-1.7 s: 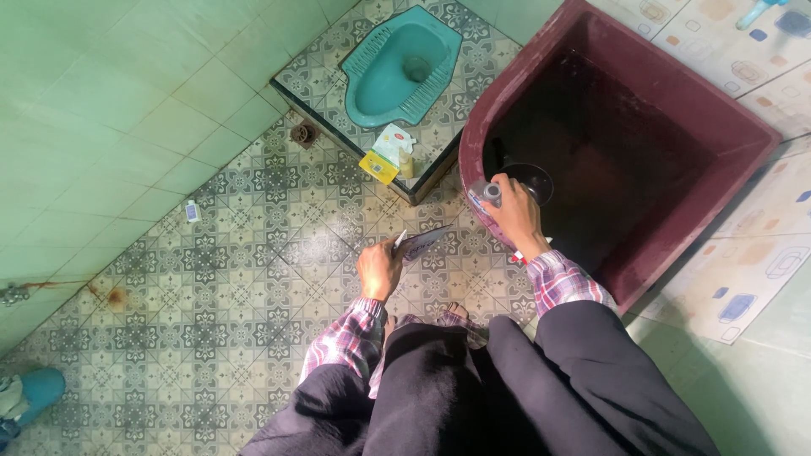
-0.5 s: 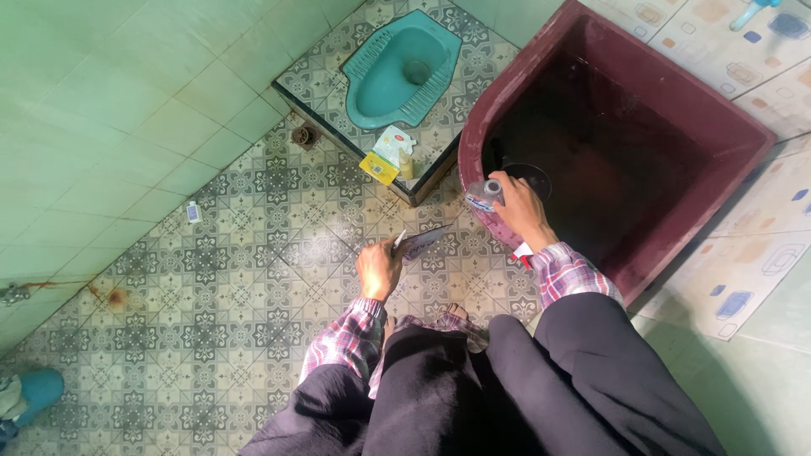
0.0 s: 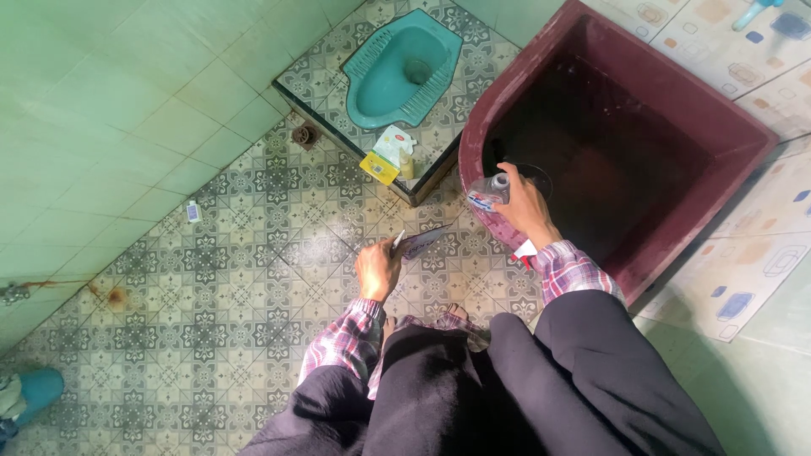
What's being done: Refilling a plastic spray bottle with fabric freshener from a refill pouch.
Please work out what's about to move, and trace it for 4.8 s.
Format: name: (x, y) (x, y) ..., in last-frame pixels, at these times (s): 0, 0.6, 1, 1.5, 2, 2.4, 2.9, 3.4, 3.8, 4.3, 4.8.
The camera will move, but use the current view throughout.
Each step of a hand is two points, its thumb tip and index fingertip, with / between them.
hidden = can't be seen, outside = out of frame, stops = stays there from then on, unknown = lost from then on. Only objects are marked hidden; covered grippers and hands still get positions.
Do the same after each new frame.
clear plastic spray bottle: (489, 191) (486, 198) (486, 198) (482, 205) (457, 218) stops
purple Kispray refill pouch: (423, 242) (423, 240) (424, 240) (421, 237) (395, 267) (357, 255) (362, 250) (371, 232) (359, 243) (335, 228) (326, 206)
scissors with black and green handles: (397, 243) (398, 241) (399, 241) (389, 245) (369, 247) (350, 249) (321, 252) (301, 257) (330, 274) (317, 248) (318, 249)
left hand: (409, 243)/(396, 252) (410, 241)/(400, 243) (410, 242)/(402, 240) (399, 246)/(399, 237) (389, 252)/(381, 248) (361, 247)/(355, 245) (341, 235)/(342, 228) (280, 229)/(315, 220) (315, 235)/(358, 243) (295, 211)/(334, 204) (291, 207)/(327, 195)
right hand: (493, 206)/(501, 162) (486, 212)/(496, 177) (486, 213)/(499, 172) (490, 203)/(495, 172) (367, 251)/(380, 246) (339, 240)/(349, 240) (363, 232)/(362, 203) (389, 197)/(380, 203) (362, 206)/(356, 214) (325, 226)/(355, 183) (310, 264)/(308, 231)

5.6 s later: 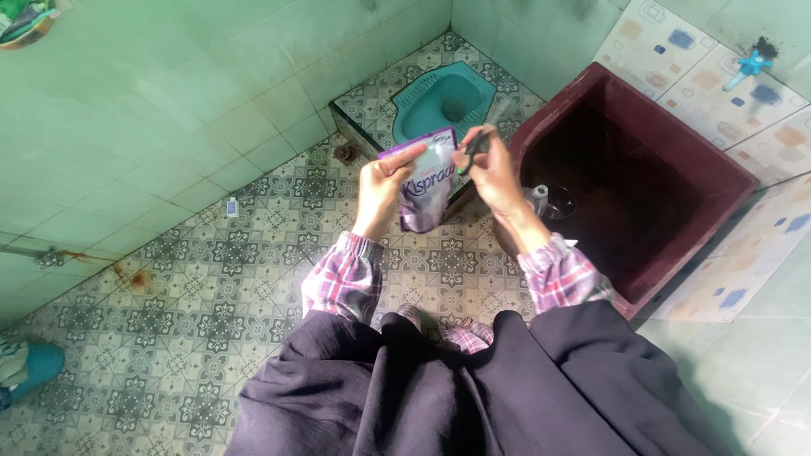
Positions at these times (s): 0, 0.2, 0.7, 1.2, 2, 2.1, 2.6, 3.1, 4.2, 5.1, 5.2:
purple Kispray refill pouch: (424, 181) (431, 180) (486, 178) (503, 189) (465, 179) (464, 181) (442, 204) (441, 214) stops
scissors with black and green handles: (480, 141) (480, 136) (532, 103) (539, 114) (559, 156) (552, 157) (505, 164) (502, 165) (491, 216) stops
left hand: (413, 167)/(421, 145) (415, 169)/(424, 143) (406, 185)/(427, 183) (441, 206)/(448, 190) (430, 222)/(429, 204) (428, 226)/(432, 207) (423, 236)/(420, 201) (447, 196)/(444, 183) (438, 190)/(435, 183) (435, 194)/(433, 184) (438, 198)/(436, 191)
right hand: (452, 155)/(464, 142) (452, 142)/(467, 139) (512, 126)/(506, 120) (534, 122)/(523, 119) (516, 159)/(524, 144) (510, 158)/(518, 143) (467, 176)/(467, 158) (468, 180)/(466, 164) (479, 242)/(492, 230) (480, 246)/(497, 238) (479, 247)/(496, 238)

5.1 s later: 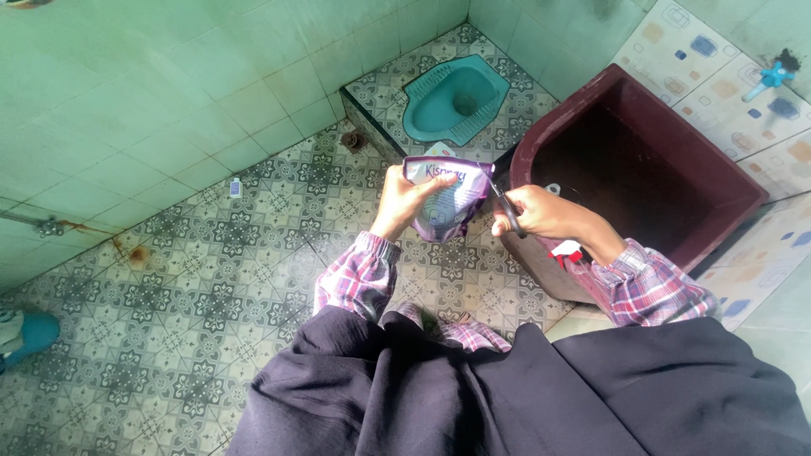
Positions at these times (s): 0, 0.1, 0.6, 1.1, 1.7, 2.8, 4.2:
purple Kispray refill pouch: (449, 198) (450, 199) (451, 203) (448, 200) (469, 199) (522, 207) (520, 202)
scissors with black and green handles: (504, 204) (505, 207) (504, 205) (514, 193) (564, 210) (649, 308) (655, 286)
left hand: (451, 179)/(449, 169) (454, 183)/(451, 176) (457, 189)/(456, 179) (456, 192)/(452, 178) (483, 197)/(474, 179) (533, 207)/(526, 194) (533, 205)/(521, 188)
right hand: (492, 234)/(509, 226) (491, 234)/(509, 226) (486, 229)/(501, 220) (497, 217)/(509, 208) (558, 231)/(543, 205) (629, 310)/(655, 311) (648, 255)/(662, 253)

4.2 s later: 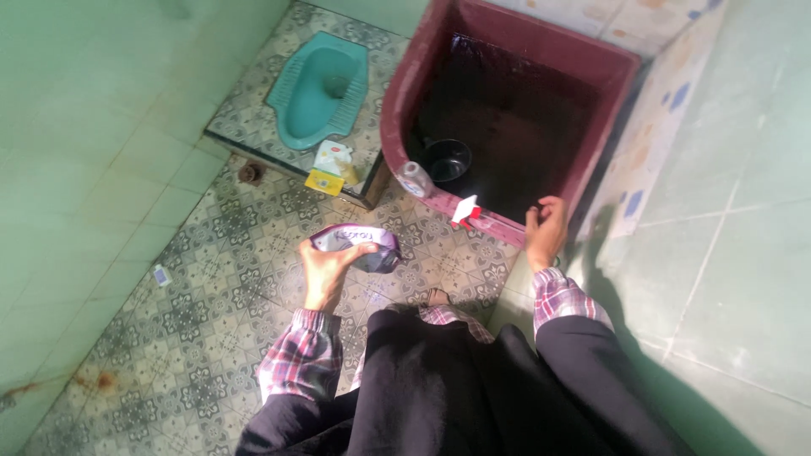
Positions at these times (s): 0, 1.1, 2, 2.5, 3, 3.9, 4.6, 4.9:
purple Kispray refill pouch: (360, 247) (343, 322) (356, 251) (403, 234) (429, 220) (450, 200) (472, 200) (484, 190)
left hand: (372, 245)/(356, 231) (336, 315)/(349, 304) (329, 247)/(331, 231) (379, 223)/(390, 224) (415, 212)/(408, 208) (431, 198)/(429, 188) (458, 196)/(455, 186) (463, 192)/(469, 188)
right hand: (534, 208)/(544, 201) (356, 297)/(326, 251) (356, 235)/(348, 224) (416, 205)/(405, 204) (438, 200)/(427, 197) (461, 183)/(457, 182) (487, 186)/(485, 182) (494, 177)/(490, 173)

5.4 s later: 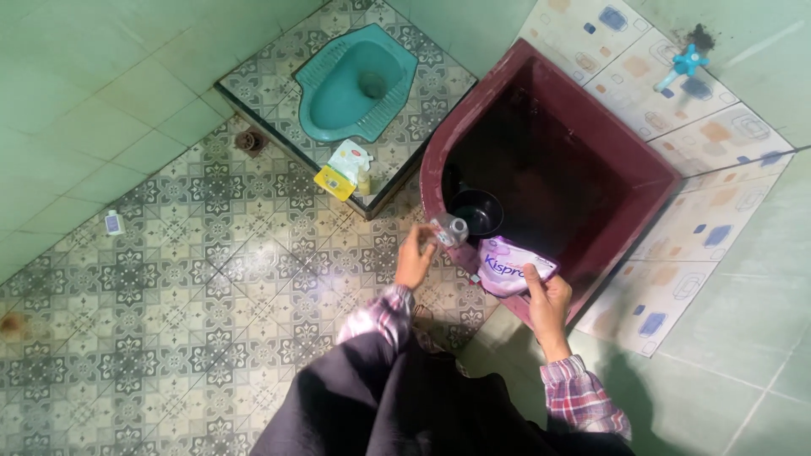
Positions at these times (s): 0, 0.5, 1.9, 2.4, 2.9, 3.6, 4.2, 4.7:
clear plastic spray bottle: (449, 231) (450, 224) (279, 273) (278, 272) (288, 273) (248, 288) (240, 289) (224, 299)
purple Kispray refill pouch: (511, 267) (514, 249) (364, 237) (358, 230) (354, 233) (303, 246) (289, 247) (254, 258)
left hand: (435, 241)/(432, 226) (440, 233)/(445, 207) (291, 284)/(255, 253) (294, 287)/(253, 257) (304, 289)/(268, 263) (266, 305)/(224, 284) (255, 306)/(216, 289) (244, 315)/(203, 302)
right hand: (528, 267)/(521, 264) (528, 243)/(524, 241) (363, 204)/(376, 188) (345, 203)/(359, 185) (337, 217)/(347, 196) (282, 229)/(285, 208) (265, 232)/(261, 211) (232, 246)/(220, 226)

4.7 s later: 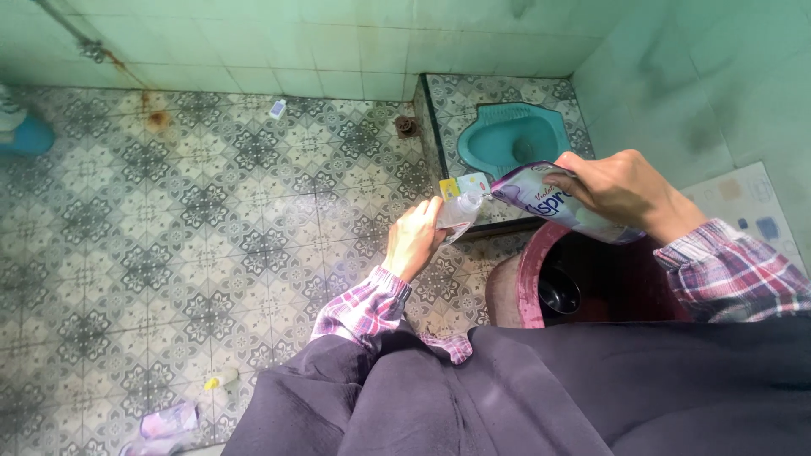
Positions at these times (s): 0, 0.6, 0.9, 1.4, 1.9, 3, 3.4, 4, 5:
clear plastic spray bottle: (457, 213) (425, 207) (413, 200) (405, 196) (403, 195) stops
purple Kispray refill pouch: (558, 203) (515, 186) (501, 176) (489, 166) (484, 161) (483, 160) (480, 158) stops
left hand: (448, 233)/(439, 204) (419, 227)/(407, 202) (408, 220)/(393, 194) (397, 215)/(386, 186) stops
right hand: (550, 185)/(561, 169) (509, 173)/(516, 156) (494, 165)/(498, 145) (478, 153)/(486, 138) (475, 150)/(479, 135) (468, 148)/(472, 136) (463, 149)/(465, 135) (457, 147)/(461, 134) (452, 149)/(454, 132)

